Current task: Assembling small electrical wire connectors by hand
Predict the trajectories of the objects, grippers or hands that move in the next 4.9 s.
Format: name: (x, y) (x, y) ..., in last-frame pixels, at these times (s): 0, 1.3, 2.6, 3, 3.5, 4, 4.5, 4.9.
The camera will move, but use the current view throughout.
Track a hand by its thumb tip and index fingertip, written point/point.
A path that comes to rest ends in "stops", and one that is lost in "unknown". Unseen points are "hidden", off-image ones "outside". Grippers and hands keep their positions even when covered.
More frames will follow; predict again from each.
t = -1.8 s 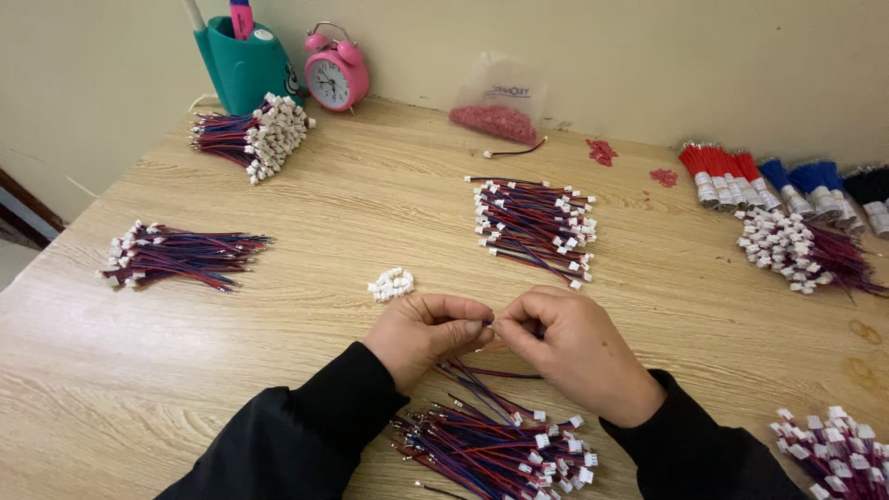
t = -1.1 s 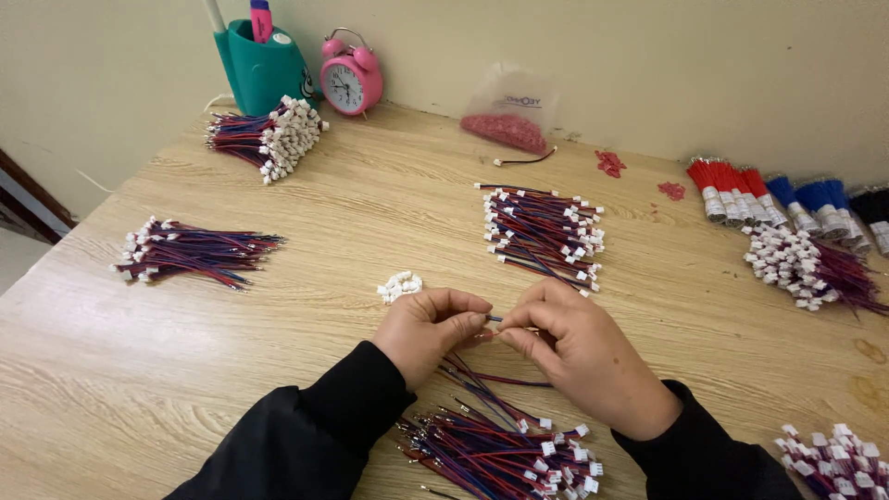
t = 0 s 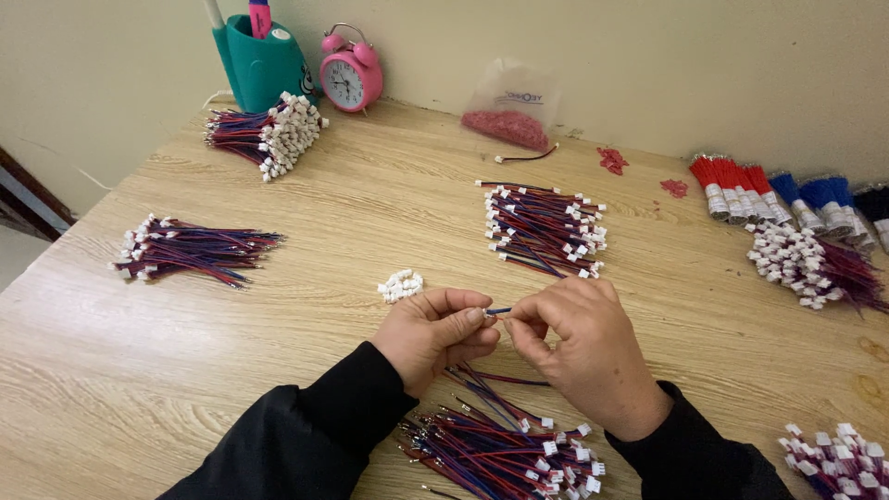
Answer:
red and blue wire lead: (504, 311) (534, 300) stops
red and blue wire lead: (511, 379) (511, 379) (537, 323) (515, 331) (507, 321) (502, 315) (501, 313) (502, 307)
small white connector housing: (485, 312) (502, 297) stops
left hand: (479, 315)/(483, 302) (487, 331)/(496, 308) (478, 316)/(480, 327) (495, 328)/(493, 342) (486, 318)/(486, 326) (481, 306)/(480, 319) stops
right hand: (510, 323)/(518, 330) (549, 393)/(548, 363) (589, 340)/(586, 324) (520, 343)/(521, 325) (516, 325)/(520, 341) (515, 318)/(518, 331) (511, 318)/(510, 324) (512, 311)/(516, 323)

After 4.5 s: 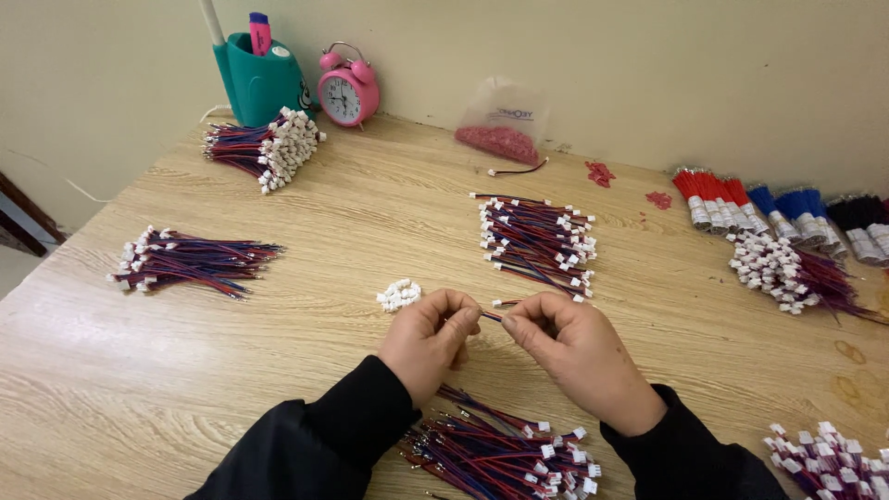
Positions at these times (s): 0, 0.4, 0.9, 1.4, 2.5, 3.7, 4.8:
red and blue wire lead: (496, 318) (497, 313) (499, 310) (508, 321) (496, 320) (495, 329) (499, 337)
left hand: (476, 309)/(476, 319) (475, 308)/(476, 321) (474, 306)/(478, 315) (480, 314)/(481, 318) (481, 311)/(478, 324) (482, 321)/(482, 332) (376, 298)/(376, 291)
right hand: (506, 322)/(505, 328) (507, 316)/(511, 327) (509, 316)/(510, 324) (517, 314)/(511, 304) (504, 325)/(503, 333) (496, 335)/(490, 344) (498, 338)/(499, 347)

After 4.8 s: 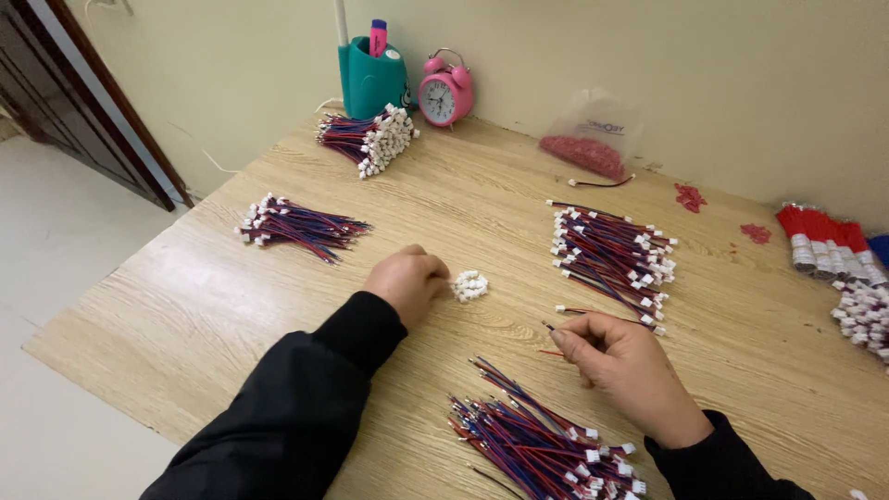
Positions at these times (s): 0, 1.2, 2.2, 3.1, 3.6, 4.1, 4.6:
red and blue wire lead: (558, 337) (562, 335) (561, 335) (552, 323) stops
left hand: (445, 284)/(446, 278) (540, 311)/(553, 317) (545, 320)/(550, 328) (532, 303)/(535, 295) (534, 307)/(535, 295) stops
right hand: (558, 339)/(557, 348) (562, 333)/(562, 352) (559, 336)/(561, 353) (553, 336)/(543, 338) (563, 330)/(565, 335) (561, 323)/(567, 335) (558, 320)/(562, 332)

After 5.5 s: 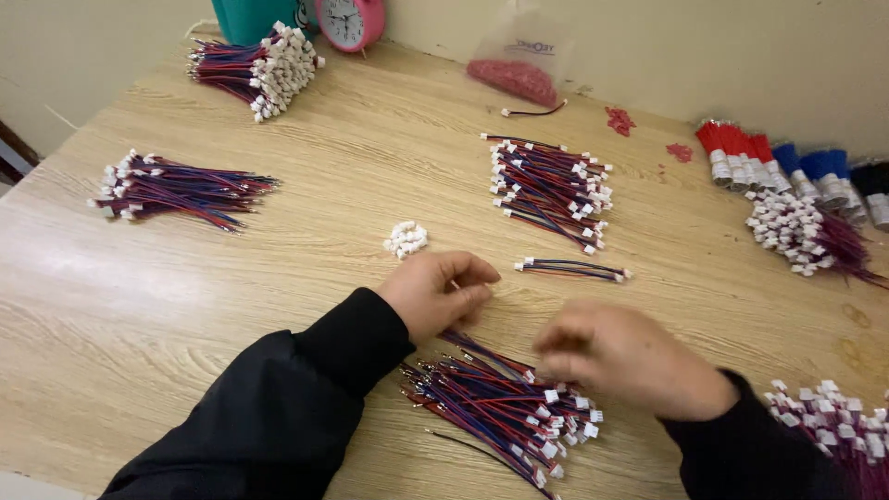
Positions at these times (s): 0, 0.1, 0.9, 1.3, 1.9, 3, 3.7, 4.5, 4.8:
red and blue wire lead: (493, 357) (494, 355) (513, 284) (517, 264) (531, 249) (507, 271) (508, 273) (511, 287) (514, 282)
left hand: (488, 293)/(495, 286) (493, 301)/(498, 293) (523, 298)/(523, 262) (500, 261)/(505, 242) (469, 251)/(467, 260) (491, 268)/(489, 276) (498, 269)/(496, 272) (399, 249)/(394, 244) (414, 221)/(419, 215)
right hand: (538, 373)/(540, 356) (533, 379)/(535, 362) (548, 289)/(549, 278) (542, 272)/(545, 237) (585, 258)/(581, 225) (515, 279)/(519, 295) (511, 280)/(513, 289) (510, 286)/(512, 298) (516, 281)/(513, 289)

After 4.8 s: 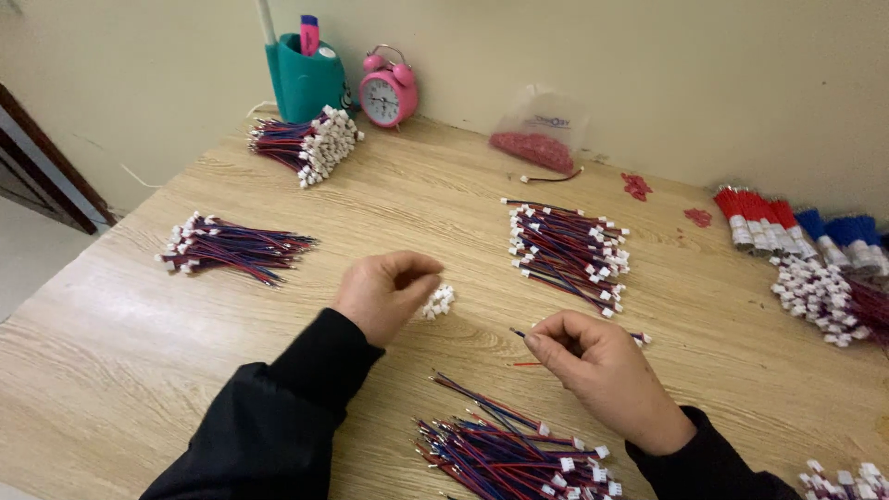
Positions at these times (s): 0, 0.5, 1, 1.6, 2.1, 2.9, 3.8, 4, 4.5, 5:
red and blue wire lead: (528, 343) (526, 340) (526, 342) (523, 346) (519, 327) (522, 328) (519, 328) (516, 331) (520, 324) (520, 324)
red and blue wire lead: (490, 401) (490, 401) (490, 401) (490, 401) (490, 401) (490, 401) (490, 401) (490, 401) (490, 401) (525, 382)
left hand: (436, 280)/(441, 275) (497, 332)/(502, 320) (499, 338)/(505, 325) (507, 343)/(511, 336) (493, 324)/(498, 313) (497, 326)/(502, 317) (500, 328)/(503, 319) (500, 331)/(504, 322) (497, 321)/(506, 300) (526, 348)/(519, 332)
right hand: (531, 342)/(528, 349) (529, 341)/(530, 352) (530, 342)/(531, 353) (529, 346)/(529, 359) (528, 346)/(516, 344) (529, 338)/(532, 344) (521, 335)/(529, 342) (519, 336)/(528, 345) (536, 395)/(540, 388) (549, 396)/(556, 394)

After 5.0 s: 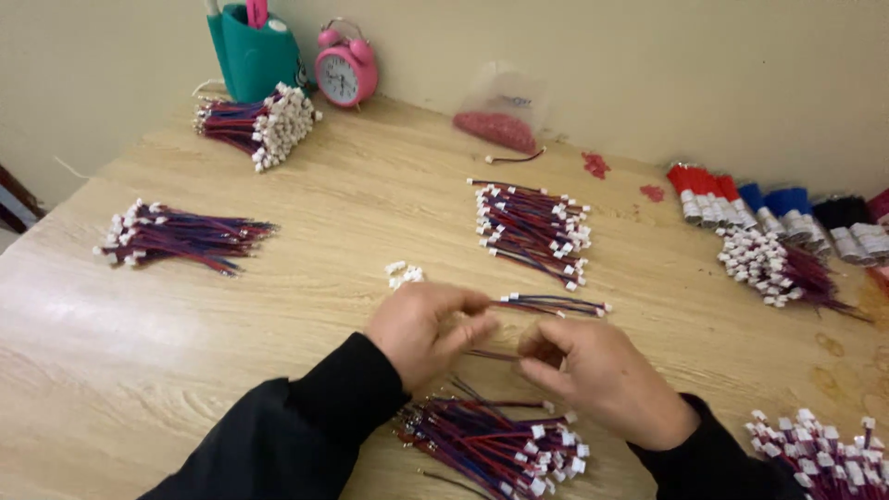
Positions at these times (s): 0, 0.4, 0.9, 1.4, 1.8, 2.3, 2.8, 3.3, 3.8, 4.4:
red and blue wire lead: (496, 356) (508, 318) (492, 316) (490, 304) (491, 302) (489, 307) (494, 317) (491, 321) (493, 318) (491, 311)
left hand: (496, 322)/(489, 308) (479, 321)/(486, 323) (474, 315)/(471, 322) (473, 303)/(471, 306) (473, 297)/(472, 307) (476, 302)/(478, 309) (376, 266)/(378, 260) (420, 296)/(415, 289) (443, 296)/(442, 295) (467, 308)/(473, 308)
right hand: (519, 369)/(525, 365) (528, 328)/(530, 327) (495, 323)/(496, 313) (501, 311)/(503, 324) (501, 308)/(503, 322) (498, 315)/(495, 323) (498, 316)/(501, 332) stops

